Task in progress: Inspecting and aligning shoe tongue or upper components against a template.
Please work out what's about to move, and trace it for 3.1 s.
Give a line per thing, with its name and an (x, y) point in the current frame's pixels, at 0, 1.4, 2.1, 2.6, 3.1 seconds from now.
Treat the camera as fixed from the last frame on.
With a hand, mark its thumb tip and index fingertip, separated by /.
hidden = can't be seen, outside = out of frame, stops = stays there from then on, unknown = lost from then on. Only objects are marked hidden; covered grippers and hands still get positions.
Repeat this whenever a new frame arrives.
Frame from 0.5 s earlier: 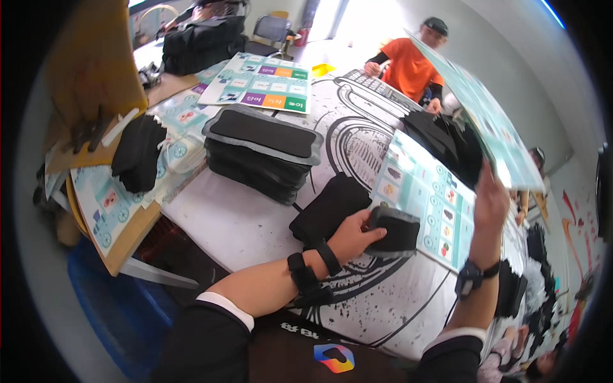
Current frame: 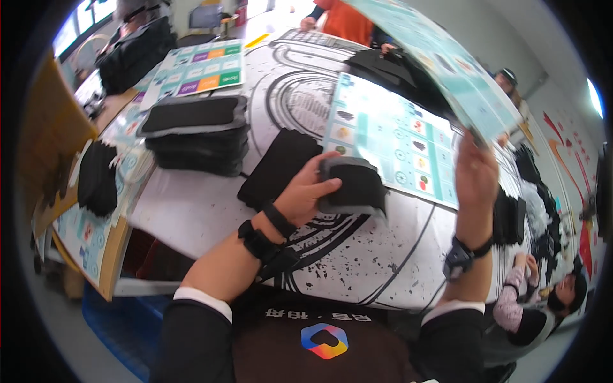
teal printed fruit template sheet: (445, 65) outside (156, 49) (207, 74) (207, 74)
black shoe tongue piece with gray border: (351, 186) (371, 217) stops
left hand: (339, 182)/(341, 155) outside (123, 95)/(120, 89) unknown
right hand: (479, 144)/(479, 125) (440, 59)/(424, 39) (504, 229)/(508, 213) (496, 65)/(492, 66) (505, 48)/(503, 47)

